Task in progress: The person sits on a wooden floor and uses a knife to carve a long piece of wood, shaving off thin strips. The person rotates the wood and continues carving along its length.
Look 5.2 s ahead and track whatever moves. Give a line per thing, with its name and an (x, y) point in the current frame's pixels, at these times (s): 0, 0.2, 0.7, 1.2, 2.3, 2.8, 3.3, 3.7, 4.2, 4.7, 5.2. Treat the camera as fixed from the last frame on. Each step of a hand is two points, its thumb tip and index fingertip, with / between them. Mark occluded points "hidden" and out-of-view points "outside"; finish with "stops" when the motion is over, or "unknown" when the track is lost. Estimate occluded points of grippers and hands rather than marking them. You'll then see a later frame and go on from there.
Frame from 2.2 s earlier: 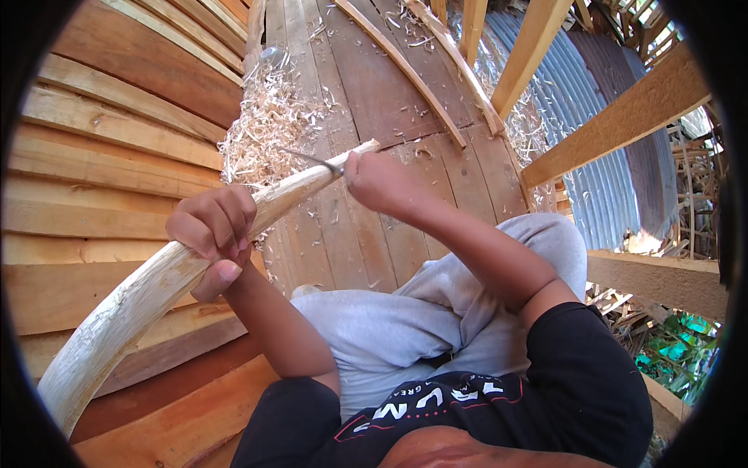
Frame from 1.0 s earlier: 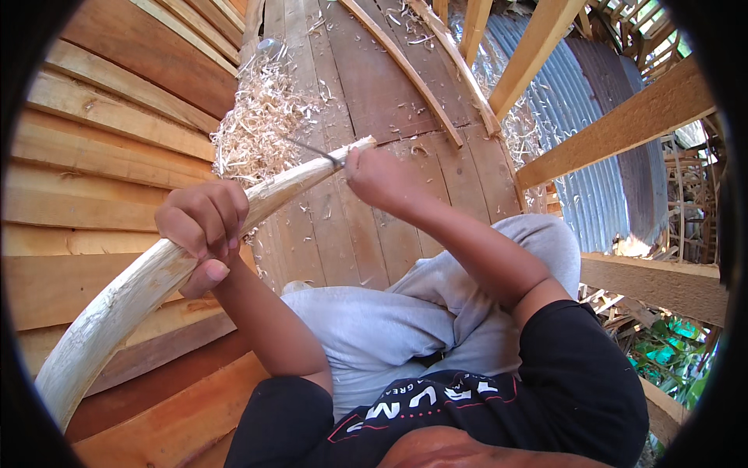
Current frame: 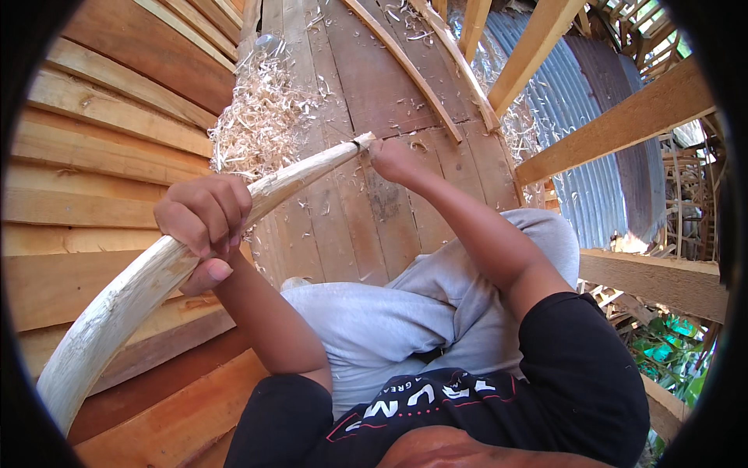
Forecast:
long pale carved wooden stick: (199, 234) (194, 240) (184, 242) (170, 243) (152, 262) (137, 282) (140, 279) (144, 288) (138, 286) (137, 284) (143, 290)
knife with dark handle: (359, 145) (301, 163) (375, 130) (399, 108) stops
left hand: (230, 266)/(202, 249) (217, 271)/(192, 255) (204, 265)/(179, 261) (174, 260)/(151, 261) (146, 281)/(130, 284) (142, 293)/(125, 291) (136, 297)/(122, 295) (136, 313)/(123, 310) (133, 312)/(122, 307) (129, 326)/(120, 317) (120, 335)/(115, 329)
right hand: (373, 146)/(379, 157) (347, 161)/(355, 168) (383, 138)/(395, 145) (416, 138)/(417, 129) (380, 176)/(378, 175) (378, 99)/(380, 94) (377, 147)/(399, 135) (382, 166)/(407, 151) (369, 134)/(385, 111) (332, 130)/(328, 110) (346, 192)/(337, 167)

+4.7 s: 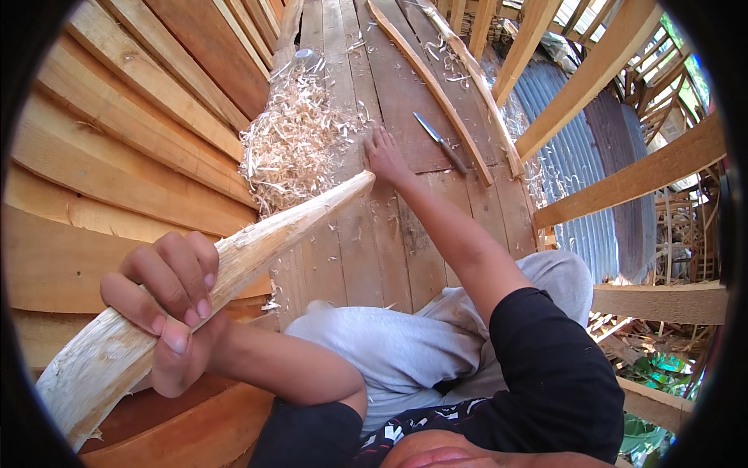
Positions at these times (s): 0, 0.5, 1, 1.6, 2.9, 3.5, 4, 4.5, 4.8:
long pale carved wooden stick: (196, 285) (202, 295) (184, 319) (183, 331) (272, 419) (319, 258) (317, 250) (418, 245) (425, 266)
left hand: (182, 343)/(158, 327) (161, 354)/(148, 341) (163, 355)/(144, 348) (159, 351)/(140, 343) (254, 449)/(213, 434) (320, 255)/(283, 239) (333, 247)/(297, 240) (418, 267)/(386, 242) (409, 285)/(386, 273)
right hand: (367, 156)/(366, 136) (377, 219)/(371, 193) (379, 182)/(376, 174) (377, 218)/(378, 208) (422, 167)/(420, 152) (561, 314)/(560, 306) (483, 161)/(471, 140) (449, 193)/(442, 173) (444, 192)/(439, 179)

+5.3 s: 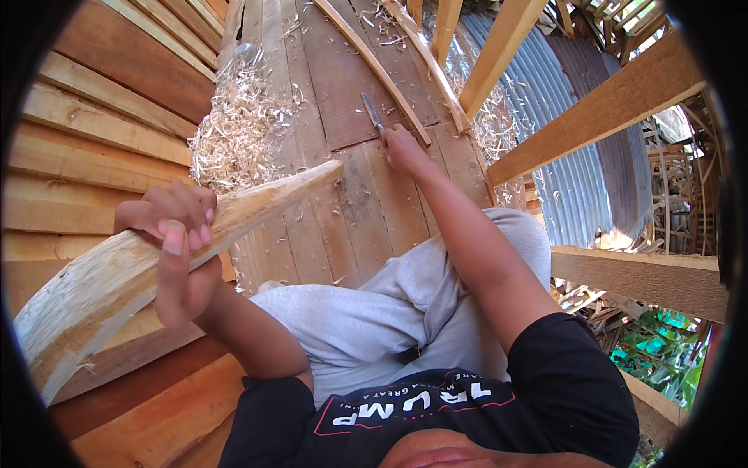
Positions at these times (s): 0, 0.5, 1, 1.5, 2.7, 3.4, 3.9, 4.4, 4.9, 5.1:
long pale carved wooden stick: (187, 234) (171, 242) (148, 247) (121, 280) (130, 208) (184, 54) (160, 103) (129, 203) (155, 213) (156, 218)
knife with dark handle: (379, 125) (371, 136) (361, 130) (361, 130) (374, 105) (381, 124) (362, 110) (316, 146) (313, 158) (296, 163)
left hand: (176, 239)/(159, 228) (145, 254)/(131, 249) (132, 253)/(118, 252) (127, 255)/(111, 258) (213, 170)/(190, 173) (263, 70)/(246, 67) (217, 85)/(204, 84) (155, 165)/(143, 175) (150, 187)/(139, 195) (157, 193)/(141, 200)
right hand: (392, 148)/(388, 141) (386, 143)/(387, 134) (375, 114)/(385, 105) (365, 104)/(359, 100) (385, 128)/(389, 122) (380, 135)/(385, 124) (370, 143)/(375, 119) (331, 163)/(334, 152) (325, 165)/(336, 171) (320, 157)/(331, 177)

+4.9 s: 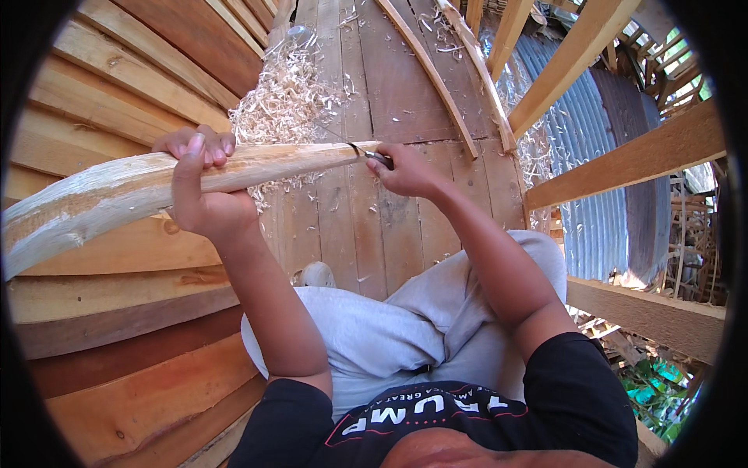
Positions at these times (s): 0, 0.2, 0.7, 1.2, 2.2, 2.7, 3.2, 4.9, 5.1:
long pale carved wooden stick: (196, 174) (198, 180) (191, 191) (183, 185) (210, 203) (224, 196) (223, 209) (210, 225) (214, 256)
knife with dark handle: (360, 151) (343, 153) (323, 167) (330, 164) (362, 121) (379, 133) (370, 143) (363, 142) (369, 152)
left hand: (196, 145)/(181, 152) (205, 153)/(183, 157) (196, 162)/(176, 168) (156, 195)/(144, 155) (177, 219)/(172, 219) (233, 188)/(214, 196) (243, 195)/(220, 198) (254, 224)/(231, 213) (271, 251)/(244, 238)
right hand: (373, 160)/(381, 168) (372, 151)/(377, 173) (354, 157)/(363, 182) (353, 162)/(363, 182) (368, 141)/(374, 154) (398, 130)/(397, 152) (395, 136)/(395, 155) (392, 141)/(391, 159) (401, 153)/(398, 168)

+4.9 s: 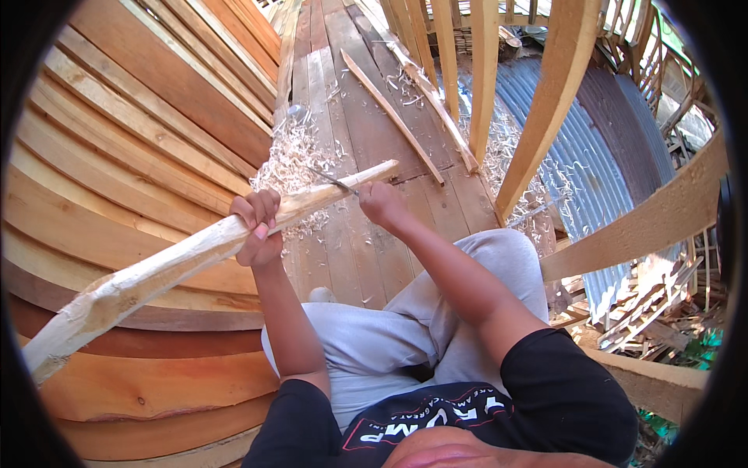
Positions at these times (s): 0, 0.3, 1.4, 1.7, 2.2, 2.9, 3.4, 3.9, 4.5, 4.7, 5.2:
long pale carved wooden stick: (238, 229) (239, 239) (209, 207) (214, 196) (210, 209) (219, 226) (210, 236) (210, 239) (216, 238) (214, 238) (200, 244)
knife with dark handle: (348, 190) (353, 196) (312, 194) (354, 196) (336, 199) (378, 195) (366, 203) (355, 207) (337, 211) (368, 208) (360, 208)
left hand: (263, 227)/(250, 224) (270, 235)/(256, 232) (228, 189)/(235, 190) (234, 178)/(236, 178) (232, 201)/(234, 196) (226, 233)/(228, 223) (218, 242)/(219, 232) (209, 245)/(211, 235) (203, 249)/(206, 235) (208, 255)/(212, 240) (209, 253)/(209, 238)
right hand: (365, 183)/(371, 198) (372, 190)/(377, 204) (335, 197)/(338, 210) (363, 204)/(366, 214) (353, 199)/(356, 209) (375, 205)/(383, 213) (376, 206)/(383, 214) (364, 207)/(371, 219) (353, 211)/(359, 218) (370, 207)/(379, 216) (368, 212)/(374, 217)

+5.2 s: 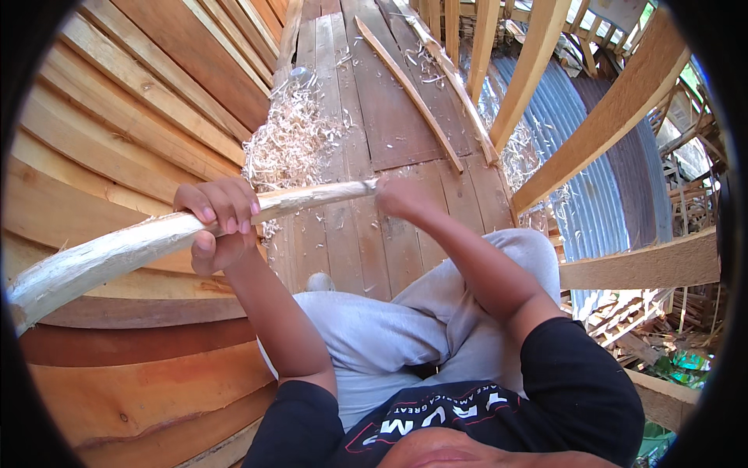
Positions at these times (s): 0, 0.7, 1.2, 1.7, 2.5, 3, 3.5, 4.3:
long pale carved wooden stick: (194, 225) (201, 198) (195, 205) (205, 202) (211, 190) (202, 199) (203, 205) (189, 201)
knife with dark handle: (374, 186) (376, 176) (350, 183) (355, 179) (381, 178) (379, 179) (388, 178) (338, 179)
left hand: (206, 238)/(207, 215) (192, 180)/(198, 176) (187, 189)/(192, 187) (197, 185)/(202, 185) (195, 183)/(199, 179) (204, 177)/(201, 171) (230, 188)/(223, 178) (156, 211)/(126, 244)
right hand: (384, 191)/(387, 197) (390, 179)/(395, 192) (367, 176)/(373, 192) (371, 177)/(378, 190) (383, 181)/(385, 187) (387, 176)/(391, 185) (399, 182)/(404, 185) (344, 196)/(347, 165)

